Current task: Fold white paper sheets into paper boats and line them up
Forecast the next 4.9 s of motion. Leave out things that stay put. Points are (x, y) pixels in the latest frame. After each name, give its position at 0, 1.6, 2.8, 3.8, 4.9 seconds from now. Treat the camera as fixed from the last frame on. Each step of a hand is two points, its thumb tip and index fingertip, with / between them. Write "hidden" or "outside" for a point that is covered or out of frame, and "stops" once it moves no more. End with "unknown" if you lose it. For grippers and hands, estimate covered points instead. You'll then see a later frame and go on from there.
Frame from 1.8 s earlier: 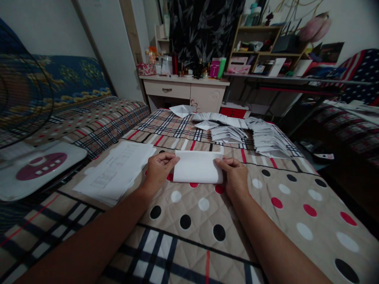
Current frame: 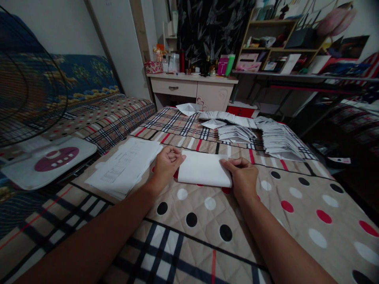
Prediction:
white paper sheet: (204, 169) (203, 174) (200, 166) (205, 146) hidden
left hand: (187, 156)/(179, 154) (193, 177)/(195, 164) (188, 158)/(185, 156) (202, 168)/(200, 170) (194, 164)/(184, 136)
right hand: (222, 159)/(231, 165) (161, 184)/(177, 155) (211, 161)/(223, 150) (203, 161)/(205, 168) unknown

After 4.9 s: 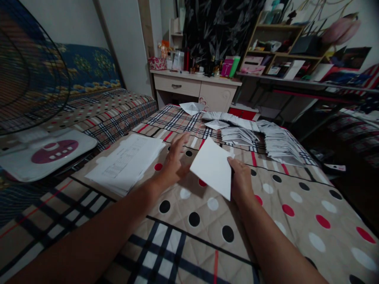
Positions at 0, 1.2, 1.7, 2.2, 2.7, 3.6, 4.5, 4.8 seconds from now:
white paper sheet: hidden (196, 161) (194, 158) (195, 155) (197, 155) (199, 150) (199, 158) (199, 160)
left hand: (199, 164)/(190, 135) (192, 165)/(192, 166) (191, 165)/(188, 163) (187, 159)/(188, 157) (190, 155)/(189, 154) (194, 158)/(191, 158) (195, 160)/(193, 158) (192, 156)/(192, 157)

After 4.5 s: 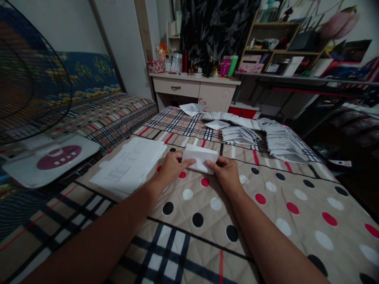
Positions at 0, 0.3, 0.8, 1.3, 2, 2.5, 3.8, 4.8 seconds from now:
white paper sheet: (200, 159) (201, 160) (201, 160) (201, 161) (202, 162) (202, 162) (200, 169) (202, 170)
left hand: (196, 161)/(195, 158) (194, 157)/(194, 157) (191, 154)/(190, 155) (190, 153)/(187, 154) (191, 153)/(188, 155) (191, 153)/(188, 155) (192, 166)/(198, 166) unknown
right hand: (206, 161)/(206, 160) (213, 156)/(211, 158) (214, 156)/(218, 158) (215, 155)/(219, 158) (215, 154)/(219, 159) (216, 154)/(219, 158) (213, 163)/(215, 164) (171, 177)/(189, 154)

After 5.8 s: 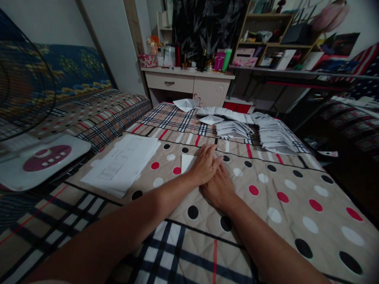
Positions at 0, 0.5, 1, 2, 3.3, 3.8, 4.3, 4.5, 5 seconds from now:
white paper sheet: (198, 166) (199, 164) (195, 165) (195, 161) (192, 162) (188, 165) (194, 164) (197, 161) (199, 159)
left hand: (220, 157)/(220, 146) (205, 166)/(203, 152) (182, 168)/(186, 156) (193, 171)/(193, 170) (180, 164)/(187, 166) (191, 172)/(193, 174) (182, 168)/(187, 168) (178, 163)/(183, 162) (180, 164)/(186, 154)
right hand: (201, 179)/(200, 159) (201, 173)/(203, 158) (201, 174)/(204, 158) (201, 168)/(196, 168) (208, 166)/(204, 168) (203, 174)/(198, 177) (209, 174)/(205, 174) (213, 171)/(209, 171) (216, 169)/(213, 169)

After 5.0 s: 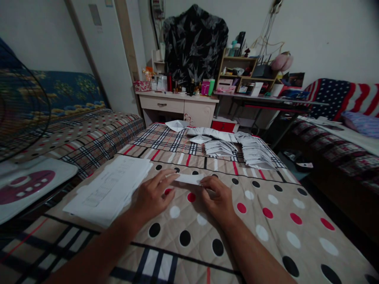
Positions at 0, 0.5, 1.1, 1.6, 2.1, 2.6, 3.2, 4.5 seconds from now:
white paper sheet: (189, 180) (184, 179) (181, 185) (180, 183) (180, 183) (180, 185) (180, 185) (180, 182)
left hand: (171, 186)/(177, 176) (172, 183)/(177, 183) (178, 190)/(177, 180) (176, 188)/(177, 176) (176, 184)/(177, 176) (184, 201)/(183, 180) (178, 196)/(184, 181) (174, 178)/(176, 181)
right hand: (205, 189)/(202, 189) (201, 187)/(199, 176) (199, 187)/(197, 182) (196, 192)/(191, 184) (194, 192)/(190, 185) (191, 195)/(189, 188) (191, 196)/(188, 190) (192, 196)/(184, 194)

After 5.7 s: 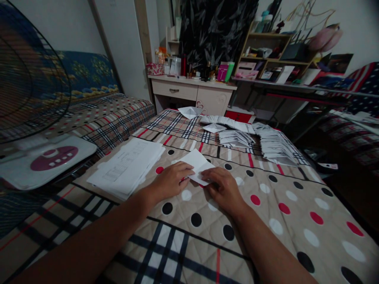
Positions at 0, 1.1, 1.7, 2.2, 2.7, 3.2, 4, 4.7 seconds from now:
white paper sheet: (195, 166) (199, 170) (199, 176) (198, 177) (198, 173) (199, 172) (198, 177) (198, 173)
left hand: (187, 179)/(195, 175) (185, 172)/(191, 173) (188, 185)/(195, 188) (192, 193)/(199, 193) (201, 191)/(197, 192) (195, 184)/(190, 188) (194, 197)/(194, 194) (187, 191)/(187, 193)
right hand: (210, 185)/(202, 181) (222, 174)/(217, 173) (210, 179)/(210, 176) (210, 183)/(211, 181) stops

